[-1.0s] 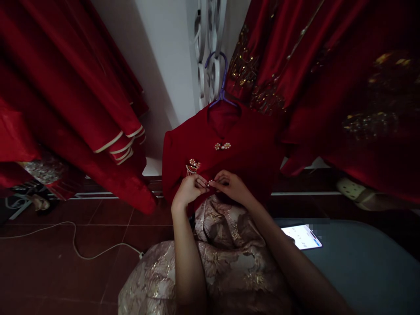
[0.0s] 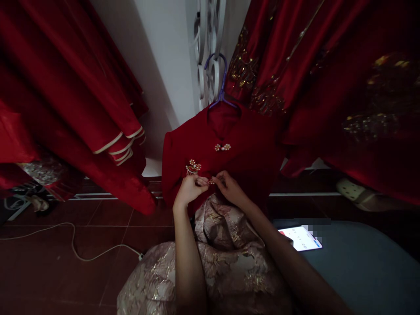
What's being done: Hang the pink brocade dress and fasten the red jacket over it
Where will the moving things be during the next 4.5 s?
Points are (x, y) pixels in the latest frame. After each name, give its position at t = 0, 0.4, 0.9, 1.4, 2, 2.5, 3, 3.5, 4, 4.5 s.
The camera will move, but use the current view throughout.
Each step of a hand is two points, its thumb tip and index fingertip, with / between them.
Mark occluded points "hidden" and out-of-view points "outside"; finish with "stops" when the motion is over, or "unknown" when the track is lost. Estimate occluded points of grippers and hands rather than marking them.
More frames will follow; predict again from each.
left hand: (208, 187)/(208, 184) (208, 186)/(208, 182) (208, 186)/(207, 184) (211, 187)/(204, 184) (212, 186)/(207, 185) (211, 188)/(206, 187) (210, 187)/(207, 184) (209, 187)/(208, 184) (201, 167)/(201, 167) (195, 164)/(199, 164)

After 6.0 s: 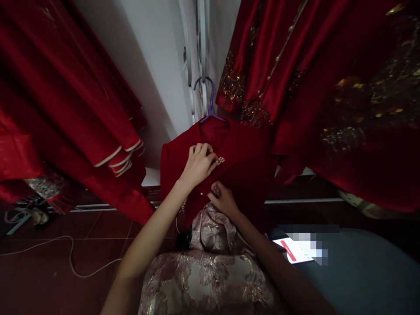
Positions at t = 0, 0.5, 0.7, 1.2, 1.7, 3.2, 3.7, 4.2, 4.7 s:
red jacket with jeweled clasps: (220, 171) (219, 171) (218, 171) (210, 176) (206, 142) (166, 195) stops
pink brocade dress: (211, 267) (211, 267) (211, 267) (211, 267) (211, 267) (223, 240) stops
left hand: (219, 163)/(217, 159) (217, 159)/(216, 160) (217, 158)/(215, 160) (191, 153)/(193, 138) (161, 148)/(161, 143) (174, 170)/(169, 180) (220, 172)/(218, 172) (219, 187)/(217, 187) (220, 178)/(224, 178)
right hand: (211, 195)/(213, 193) (210, 195)/(212, 193) (210, 195)/(212, 193) (211, 147)/(217, 138) (242, 139)/(257, 133) (278, 161)/(276, 157) (275, 157)/(273, 153) (303, 145)/(304, 139) (256, 130)/(256, 127)

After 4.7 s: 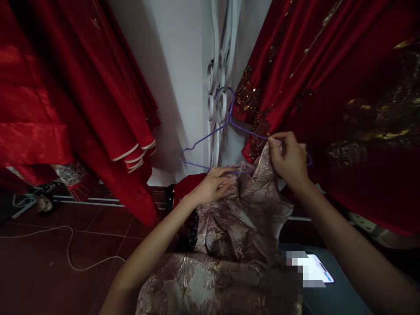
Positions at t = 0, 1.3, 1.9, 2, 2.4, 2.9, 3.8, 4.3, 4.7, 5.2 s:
red jacket with jeweled clasps: (186, 188) (186, 188) (185, 197) (183, 199) (175, 175) (190, 176) (195, 167) (232, 155) (243, 155) (243, 153)
left hand: (232, 184)/(235, 185) (189, 150)/(193, 152) (184, 197)/(181, 186) (179, 193)/(178, 189) (193, 138)/(190, 140) (206, 131)/(203, 133) (202, 132)/(202, 139) (198, 133)/(196, 131) stops
right hand: (271, 142)/(271, 138) (272, 143)/(273, 141) (272, 142)/(274, 140) (272, 142)/(273, 140) (271, 145)/(273, 144) (236, 145)/(240, 151) (233, 142)/(230, 137) unknown

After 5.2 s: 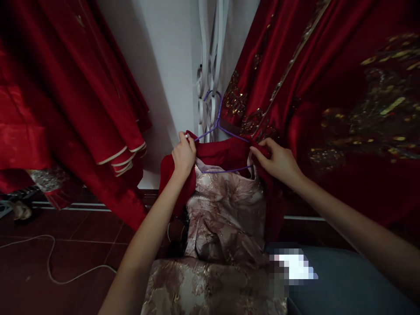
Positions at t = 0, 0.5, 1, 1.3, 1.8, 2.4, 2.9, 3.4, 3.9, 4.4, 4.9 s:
red jacket with jeweled clasps: (226, 157) (231, 163) (224, 166) (216, 164) (214, 171) stops
left hand: (189, 139)/(185, 136) (186, 137)/(184, 137) (212, 157)/(206, 164) (210, 174)/(208, 171) (211, 182)/(208, 177) (208, 183)/(211, 179) (212, 185)/(212, 180) (210, 184)/(211, 179) (210, 185)/(212, 180) (211, 185)/(215, 181) (215, 188)/(220, 178)
right hand: (252, 152)/(258, 150) (204, 165)/(206, 166) (222, 173)/(221, 170) (218, 179)/(221, 176) (222, 185)/(220, 178) (219, 181)/(216, 175) (219, 180)/(214, 173) (217, 182)/(213, 171) (216, 181)/(213, 170) (218, 182)/(214, 171) (223, 186)/(228, 172)

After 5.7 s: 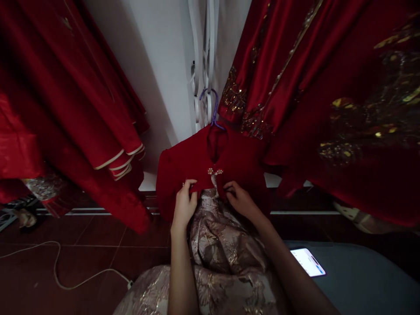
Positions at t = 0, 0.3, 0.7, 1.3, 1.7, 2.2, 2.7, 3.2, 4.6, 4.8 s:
left hand: (197, 191)/(200, 182) (220, 194)/(215, 179) (227, 213)/(219, 181) (232, 230)/(234, 216) (186, 189)/(186, 186) (195, 193)/(195, 185) (194, 190)/(193, 180) (194, 189)/(194, 182) (204, 205)/(208, 192) (206, 207)/(206, 190)
right hand: (228, 194)/(224, 189) (226, 199)/(225, 188) (259, 170)/(256, 170) (219, 198)/(210, 193) (213, 199)/(209, 194) (210, 199)/(215, 197) (202, 192)/(206, 190) (198, 186)/(202, 185) (223, 208)/(223, 205) (222, 208)/(225, 206)

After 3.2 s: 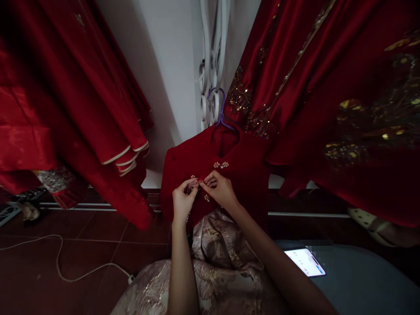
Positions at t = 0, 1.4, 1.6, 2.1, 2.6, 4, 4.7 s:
left hand: (198, 186)/(198, 180) (207, 202)/(212, 190) (209, 205)/(210, 188) (212, 204)/(208, 186) (209, 198)/(209, 194) (211, 201)/(212, 197) (210, 200)/(211, 198)
right hand: (202, 183)/(207, 183) (226, 206)/(226, 203) (225, 206)/(228, 204) (225, 201)/(230, 200) (218, 196)/(217, 195) stops

